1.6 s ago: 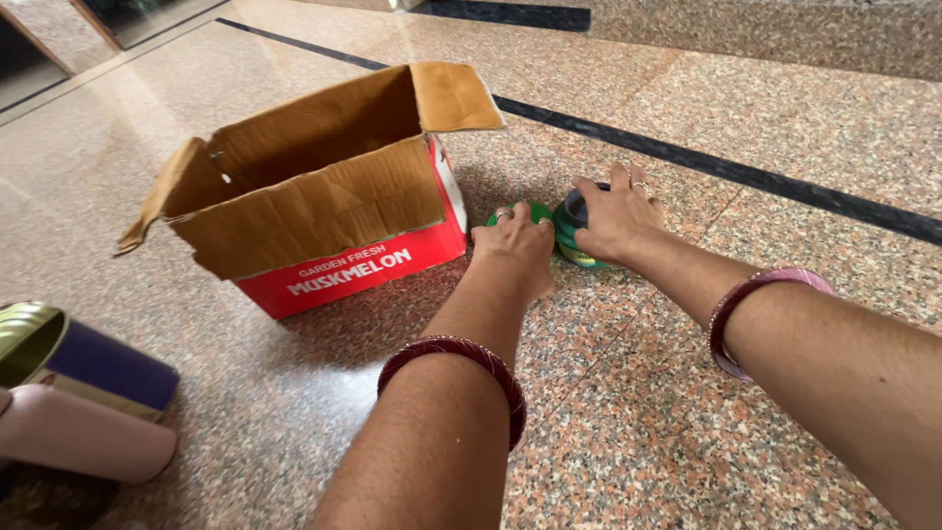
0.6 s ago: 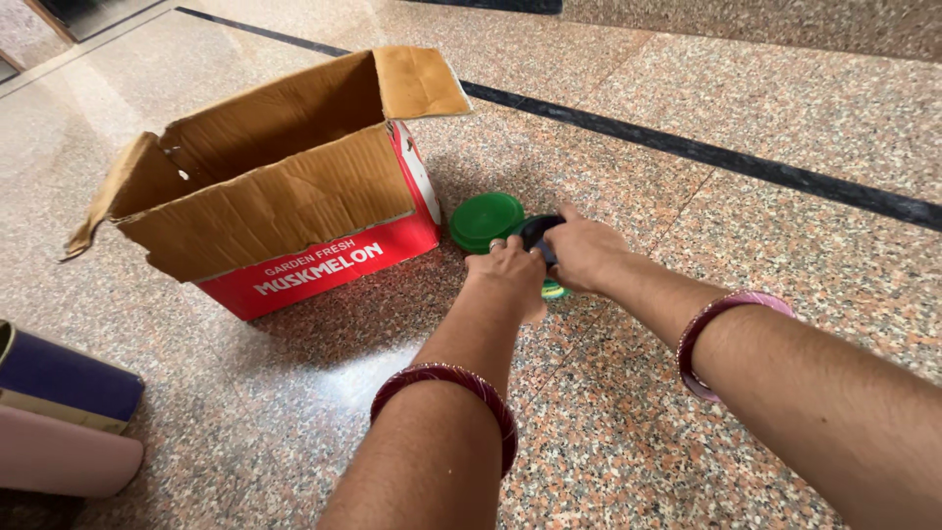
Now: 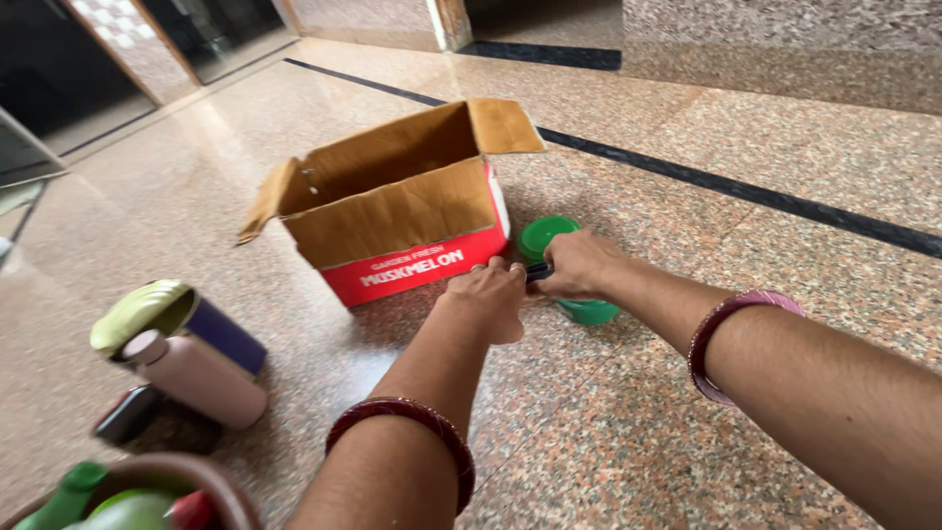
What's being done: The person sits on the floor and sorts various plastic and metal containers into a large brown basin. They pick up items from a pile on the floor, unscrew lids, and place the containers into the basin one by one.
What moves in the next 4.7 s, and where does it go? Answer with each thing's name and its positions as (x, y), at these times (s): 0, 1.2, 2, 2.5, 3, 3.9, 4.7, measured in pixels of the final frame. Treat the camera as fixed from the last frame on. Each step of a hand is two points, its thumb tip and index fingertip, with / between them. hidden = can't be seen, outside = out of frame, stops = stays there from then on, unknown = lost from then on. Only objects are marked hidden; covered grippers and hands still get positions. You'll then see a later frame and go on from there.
small black round lid: (539, 271) (103, 385) outside outside stops
left hand: (507, 322)/(513, 282) (14, 475)/(86, 418) outside outside (90, 410)/(118, 408) (303, 388)/(314, 349) (504, 330)/(513, 304)
right hand: (533, 294)/(559, 279) (96, 438)/(139, 299) outside outside (199, 398)/(227, 378) (410, 331)/(424, 320) (519, 308)/(532, 301)

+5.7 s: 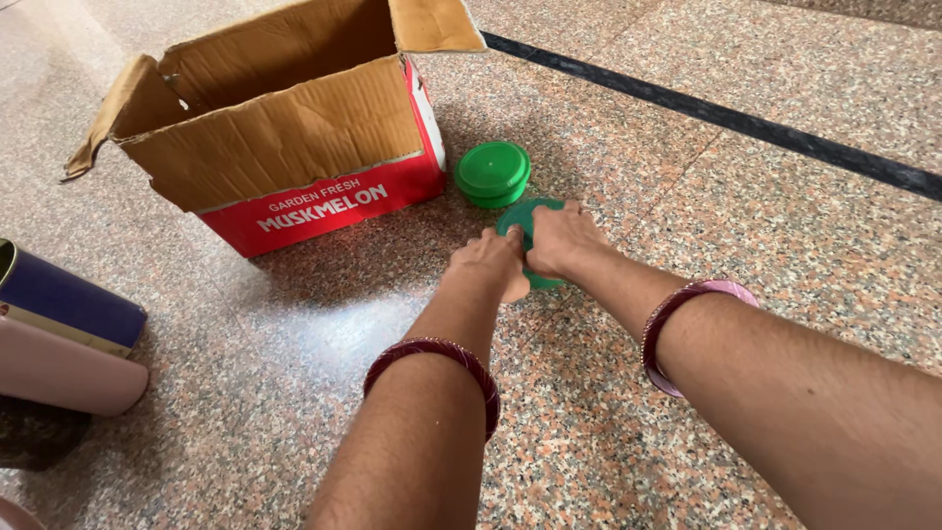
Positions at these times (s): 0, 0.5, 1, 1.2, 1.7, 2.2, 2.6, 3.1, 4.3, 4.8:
dark green round lidded container: (533, 240) (524, 299) (476, 281) (422, 283) (15, 352) outside outside outside outside outside
left hand: (513, 282)/(514, 225) (522, 301)/(482, 251) (506, 312)/(427, 240) (458, 317)/(351, 215) (53, 408)/outside outside outside outside outside (222, 360)/(248, 326)
right hand: (531, 257)/(547, 222) (520, 296)/(567, 265) (438, 254)/(490, 244) (374, 248)/(442, 250) outside/(115, 281) outside outside outside outside (320, 297)/(330, 290)

